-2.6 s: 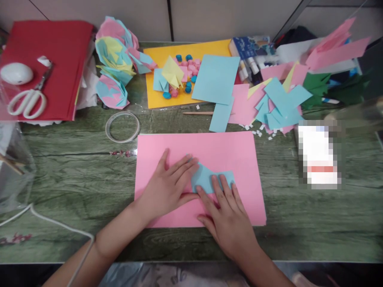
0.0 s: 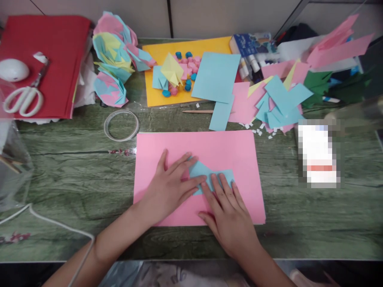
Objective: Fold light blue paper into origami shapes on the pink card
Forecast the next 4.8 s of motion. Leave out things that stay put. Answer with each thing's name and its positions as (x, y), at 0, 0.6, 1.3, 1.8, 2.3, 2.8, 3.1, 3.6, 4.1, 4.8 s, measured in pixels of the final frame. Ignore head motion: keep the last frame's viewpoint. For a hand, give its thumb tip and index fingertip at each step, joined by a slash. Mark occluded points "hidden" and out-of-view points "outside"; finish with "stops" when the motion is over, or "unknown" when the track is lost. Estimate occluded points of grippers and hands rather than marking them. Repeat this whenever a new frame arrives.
creased light blue paper square: (210, 178) (209, 179) (210, 179) (210, 179) (210, 179) (210, 180) (209, 180) (206, 179) (204, 181) (207, 188)
left hand: (196, 188)/(205, 179) (199, 193)/(205, 179) (198, 193)/(205, 178) (198, 194)/(205, 178) (198, 194)/(205, 178) (198, 192)/(205, 179) (195, 189)/(206, 179) (196, 190)/(206, 178) (195, 191)/(206, 179) (199, 200)/(203, 191)

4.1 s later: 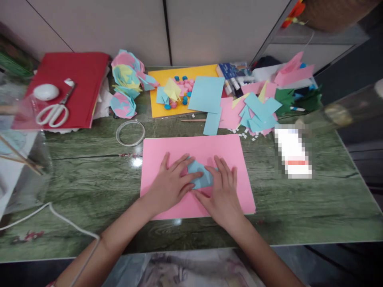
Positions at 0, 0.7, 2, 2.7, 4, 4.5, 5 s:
creased light blue paper square: (201, 175) (203, 180) (211, 136) (212, 156) (209, 165) (206, 174) (206, 172)
left hand: (194, 184)/(202, 174) (197, 191)/(200, 183) (209, 122)/(211, 130) (200, 116)/(202, 123) (211, 151)/(216, 144) (209, 138)/(205, 146) (208, 131)/(204, 141)
right hand: (196, 189)/(207, 168) (219, 191)/(217, 183) (223, 126)/(215, 120) (254, 123)/(237, 109) (231, 138)/(225, 144) (256, 138)/(254, 146) (254, 134)/(242, 138)

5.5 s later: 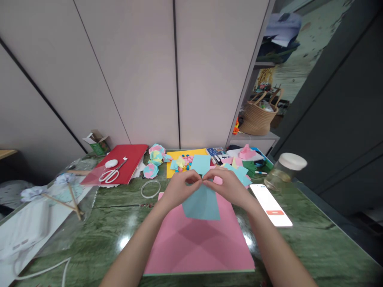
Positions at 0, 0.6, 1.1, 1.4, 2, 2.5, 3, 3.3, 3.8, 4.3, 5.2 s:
creased light blue paper square: (202, 200) (223, 188) (206, 203) (212, 201) (204, 194) (197, 204) (195, 197) (199, 196) (205, 200) (203, 212) (203, 213)
left hand: (200, 182)/(203, 184) (184, 174)/(184, 177) (201, 185)/(203, 187) (196, 182)/(197, 184) (194, 182)/(192, 181) (195, 187)/(196, 190) (192, 178)/(190, 182) (192, 176)/(190, 180) (196, 179)/(198, 180) (199, 190)/(200, 192) (201, 189)/(204, 191)
right hand: (205, 182)/(204, 183) (230, 167)/(231, 171) (210, 182)/(211, 186) (217, 176)/(217, 181) (213, 174)/(214, 178) (200, 187)/(199, 190) (214, 182)/(213, 184) (224, 179)/(224, 183) (213, 178)/(215, 184) (206, 188)/(208, 192) (206, 190)/(209, 195)

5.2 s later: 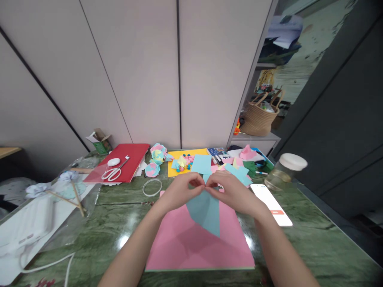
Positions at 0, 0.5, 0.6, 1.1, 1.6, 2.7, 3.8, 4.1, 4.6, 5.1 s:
creased light blue paper square: (205, 210) (204, 202) (206, 200) (208, 196) (198, 208) (209, 192) (200, 206) (199, 204) (185, 196) (199, 208)
left hand: (203, 187)/(206, 189) (198, 184)/(201, 186) (196, 182)/(198, 185) (186, 173)/(187, 176) (196, 184)/(198, 186) (187, 178)/(188, 181) (199, 189)/(199, 192) (196, 185)/(197, 189) (180, 175)/(179, 179) (198, 188)/(199, 192)
right hand: (208, 188)/(211, 193) (209, 180)/(210, 186) (211, 178)/(212, 183) (215, 176)/(216, 182) (202, 184)/(203, 189) (215, 171)/(216, 176) (206, 189)/(204, 191) (211, 186)/(210, 189) (221, 179)/(221, 181) (205, 189)/(204, 191)

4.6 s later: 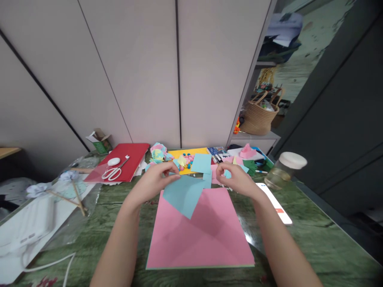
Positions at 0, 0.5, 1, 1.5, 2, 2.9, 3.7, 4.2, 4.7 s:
creased light blue paper square: (185, 195) (199, 206) (198, 205) (199, 204) (186, 194) (200, 207) (210, 194) (207, 197) (202, 204)
left hand: (180, 175)/(178, 178) (198, 187)/(198, 190) (195, 183)/(195, 186) (196, 182)/(196, 186) (182, 174)/(180, 177) (199, 188)/(202, 190) (183, 181)/(185, 183) (195, 184)/(194, 187) (196, 190)/(197, 193)
right hand: (221, 177)/(221, 180) (204, 188)/(203, 190) (206, 185)/(207, 188) (210, 183)/(210, 187) (223, 176)/(223, 180) (204, 187)/(206, 190) (222, 174)/(223, 179) (213, 178)/(214, 182) (205, 189)/(204, 191)

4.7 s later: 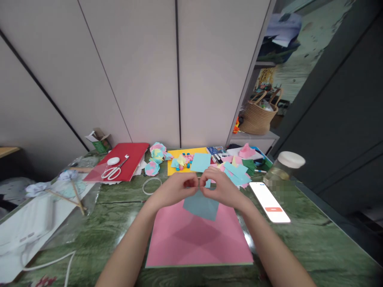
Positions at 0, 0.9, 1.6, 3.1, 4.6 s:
creased light blue paper square: (202, 203) (194, 202) (203, 195) (187, 194) (184, 197)
left hand: (196, 189)/(197, 192) (190, 185)/(193, 187) (182, 181)/(184, 183) (178, 176)/(175, 180) (193, 180)/(196, 176)
right hand: (205, 188)/(203, 190) (205, 185)/(206, 188) (215, 178)/(217, 182) (212, 183)/(211, 185) (201, 180)/(200, 179)

